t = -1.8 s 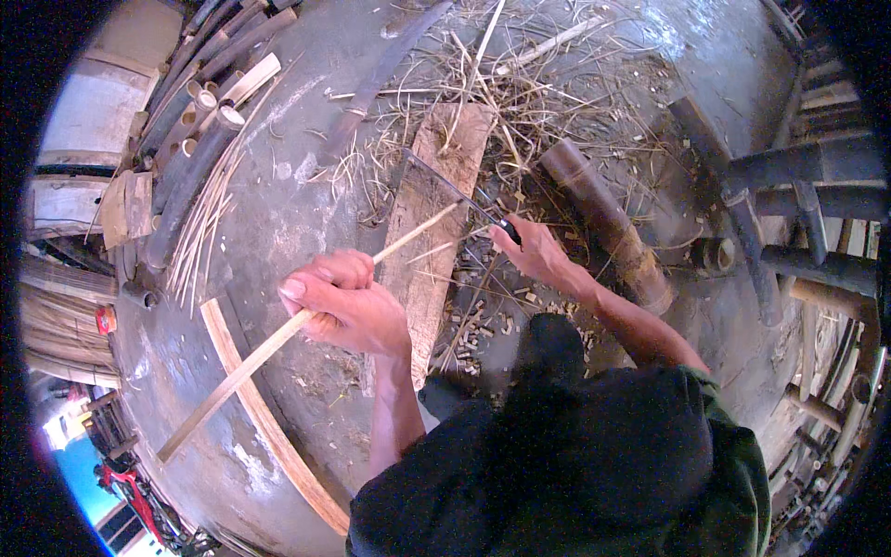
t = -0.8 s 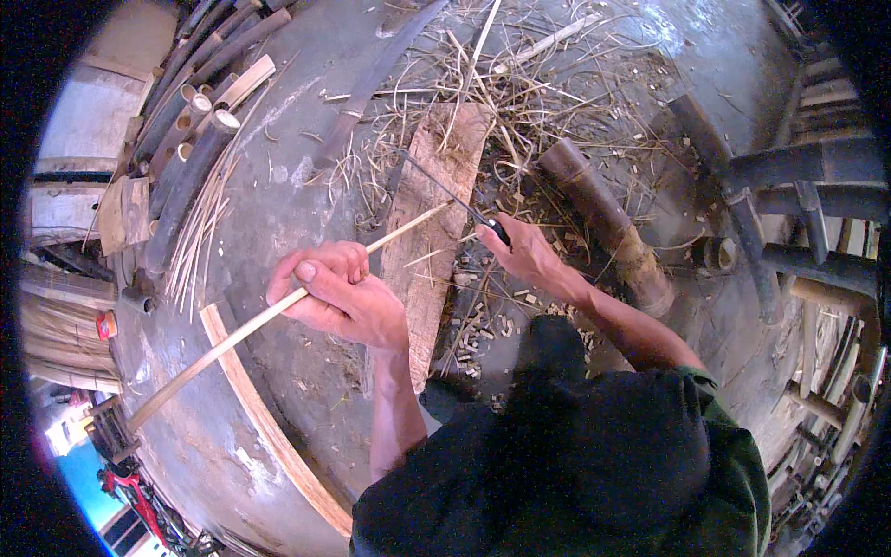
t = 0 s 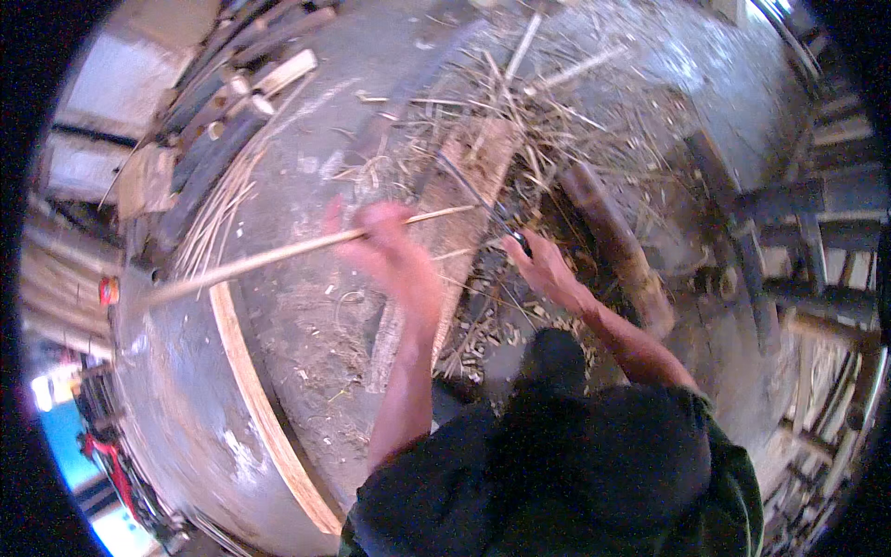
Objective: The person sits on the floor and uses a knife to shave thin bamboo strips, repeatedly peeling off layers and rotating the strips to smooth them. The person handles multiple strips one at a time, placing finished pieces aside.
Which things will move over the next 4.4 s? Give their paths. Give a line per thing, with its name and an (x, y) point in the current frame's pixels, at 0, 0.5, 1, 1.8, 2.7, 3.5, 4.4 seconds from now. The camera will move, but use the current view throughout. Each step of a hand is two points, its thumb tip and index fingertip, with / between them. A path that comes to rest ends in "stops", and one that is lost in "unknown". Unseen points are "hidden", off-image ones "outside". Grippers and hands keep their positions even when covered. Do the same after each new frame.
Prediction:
black-handled knife: (484, 203) (468, 191) (486, 149) (426, 242) (460, 182) (499, 116) (493, 181)
thin bamboo strip: (334, 238) (376, 246) (427, 308) (413, 292) (413, 300) (423, 296) (327, 304)
left hand: (374, 212)/(345, 203) (395, 264)/(396, 245) (429, 355)/(431, 334) (425, 330)/(435, 309) (421, 346)/(422, 316) (431, 366)/(432, 338) (354, 305)/(361, 291)
right hand: (511, 243)/(524, 248) (512, 238)/(508, 202) (501, 186)/(516, 175) (486, 242)/(495, 230) (502, 209)/(513, 198) (527, 166)/(537, 159) (524, 227)/(535, 206)

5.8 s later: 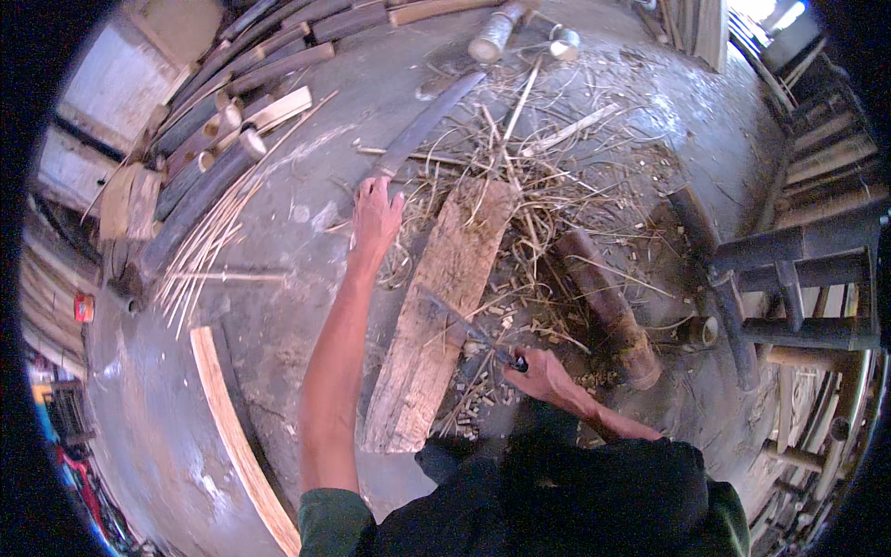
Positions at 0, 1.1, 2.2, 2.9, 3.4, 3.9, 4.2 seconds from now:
black-handled knife: (473, 330) (478, 337) (436, 299) (348, 355) (402, 325) (462, 294) (478, 284)
thin bamboo strip: (523, 97) (431, 105) (331, 347) (434, 413) (466, 392) (449, 388) (458, 411)
left hand: (399, 193)/(389, 181) (435, 155)/(414, 130) (134, 360)/(198, 304) (202, 467)/(261, 419) (193, 473)/(249, 427) (192, 452)/(231, 391) (189, 491)/(236, 431)
right hand: (508, 370)/(515, 362) (496, 371)/(500, 365) (487, 360)/(487, 335) (457, 404)/(457, 373) (460, 380)/(467, 366) (484, 331)/(496, 327) (489, 321)/(500, 323)

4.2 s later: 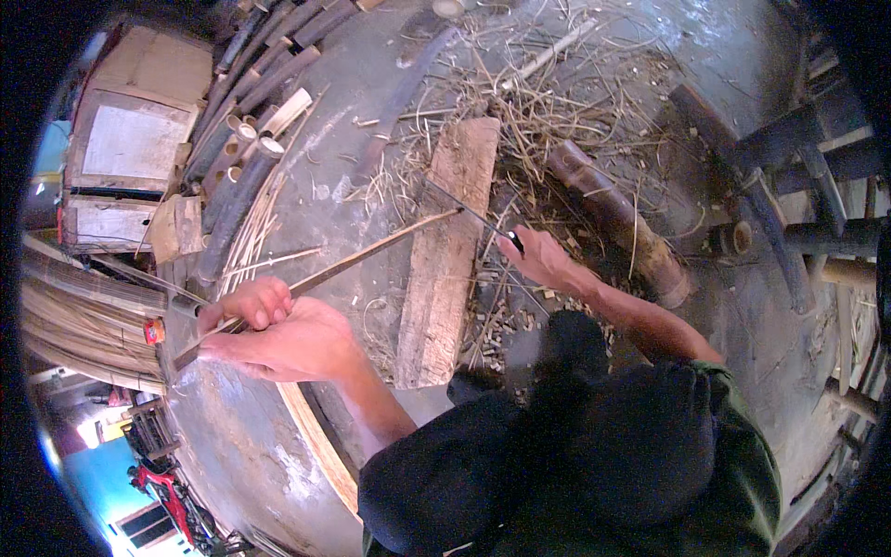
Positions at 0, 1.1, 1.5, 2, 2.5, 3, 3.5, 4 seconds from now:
black-handled knife: (476, 216) (443, 232) (447, 218) (359, 273) (435, 218) (418, 230) (330, 272) (381, 244)
thin bamboo strip: (320, 277) (316, 278) (308, 265) (302, 282) (319, 257) (318, 259) (323, 262) (297, 275)
left hand: (186, 361)/(222, 325) (188, 339)/(237, 327) (187, 326)/(229, 313) (193, 326)/(233, 319) (189, 301)/(222, 297) (184, 309)/(229, 301) (190, 334)/(242, 310) (186, 314)/(235, 304)
right hand: (491, 248)/(507, 251) (462, 262)/(475, 257) (482, 254)/(494, 251) (433, 298)/(440, 275) (466, 257)/(477, 246) (475, 253)/(487, 248) (418, 315)/(423, 288) (438, 286)/(445, 266)

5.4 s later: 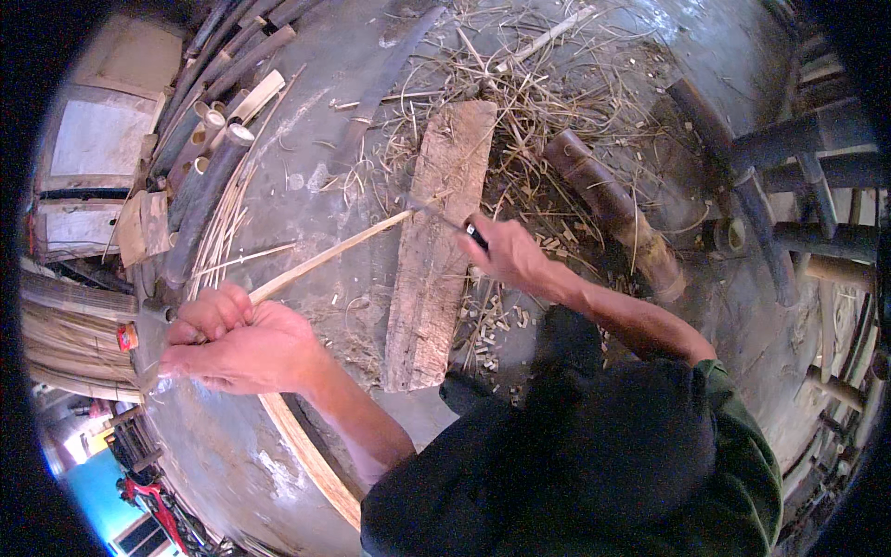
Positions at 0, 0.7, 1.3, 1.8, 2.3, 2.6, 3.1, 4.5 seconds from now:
black-handled knife: (443, 217) (465, 198) (456, 216) (437, 208) (465, 212) (450, 217) (466, 203) (438, 181)
thin bamboo strip: (292, 274) (288, 283) (289, 298) (298, 308) (301, 307) (290, 311) (299, 298) (360, 282)
left hand: (152, 367)/(205, 338) (154, 355)/(176, 320) (168, 395)/(191, 353) (187, 422)/(213, 380) (188, 420)/(210, 366) (186, 411)/(205, 360) (188, 400)/(213, 355) (354, 270)/(355, 249)
right hand: (460, 249)/(470, 238) (486, 229)/(503, 229) (482, 238)/(498, 234) (483, 233)/(500, 231) (486, 232)/(505, 233) (482, 239)/(503, 235) (488, 234)/(504, 233) (495, 220)/(484, 188)

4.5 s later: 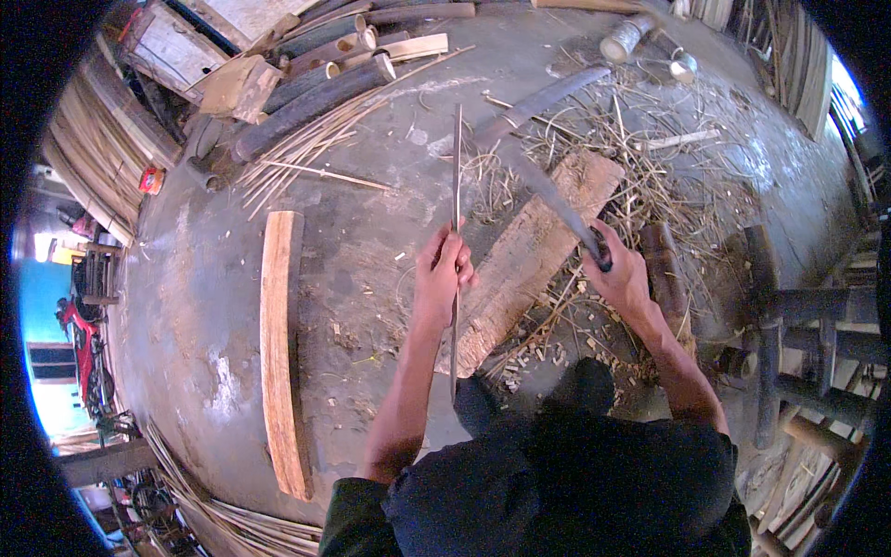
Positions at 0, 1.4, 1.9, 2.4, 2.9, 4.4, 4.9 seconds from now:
black-handled knife: (560, 206) (562, 206) (614, 145) (581, 190) (490, 283) (568, 264) (569, 263)
thin bamboo strip: (455, 251) (490, 287) (493, 292) (500, 297) (494, 295) (394, 256) (329, 172)
left hand: (458, 237)/(465, 221) (482, 317)/(495, 298) (479, 335)/(491, 310) (483, 333)/(491, 306) (487, 309)/(498, 290) (401, 246)/(392, 248) (353, 168)/(348, 172)
right hand: (587, 260)/(592, 231) (589, 245)/(600, 239) (626, 202)/(635, 197) (596, 229)/(606, 229) (556, 294)/(563, 284) (576, 308)/(584, 289) (573, 314)/(582, 299)

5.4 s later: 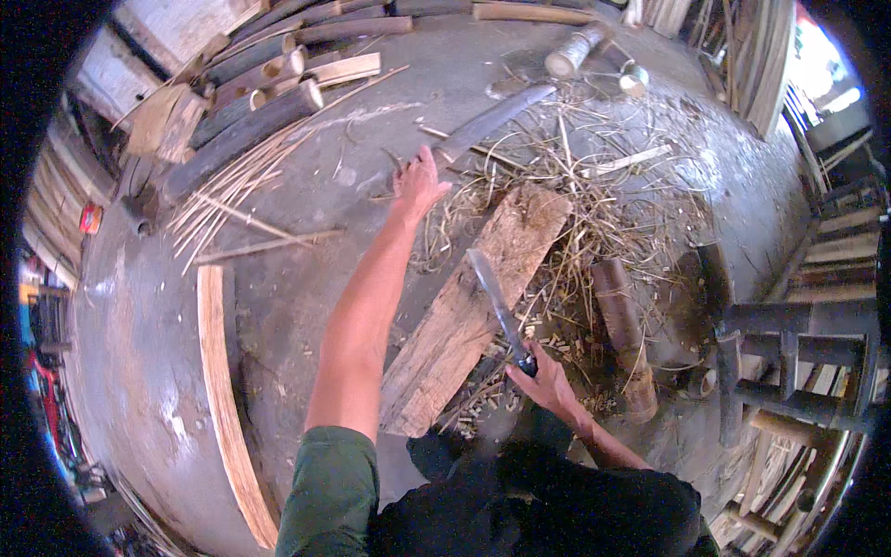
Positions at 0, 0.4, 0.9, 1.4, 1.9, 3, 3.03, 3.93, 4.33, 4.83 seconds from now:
black-handled knife: (501, 312) (497, 311) (508, 314) (423, 291) (343, 362) (311, 223) (308, 233) (375, 210) (374, 179) (408, 243)
wide dark bamboo slat: (490, 120) (454, 110) (246, 251) (276, 308) (323, 332) (306, 303) (311, 314) (359, 209) (375, 234) (375, 219)
left hand: (444, 183)/(421, 155) (431, 226)/(402, 197) (236, 212)/(247, 205) (316, 274)/(307, 288) (360, 298)/(343, 308) (276, 291)/(247, 275) (274, 285)/(241, 265) (311, 17)/(313, 48) outside/(331, 16) (331, 7)/(339, 33)
right hand: (510, 368)/(525, 344) (507, 369)/(524, 337) (524, 369)/(532, 339) (574, 448)/(506, 304) (516, 489)/(436, 352) (436, 332)/(414, 261) (438, 318)/(418, 247) (421, 271)/(431, 257) (417, 238)/(421, 203) (451, 300)/(459, 287)

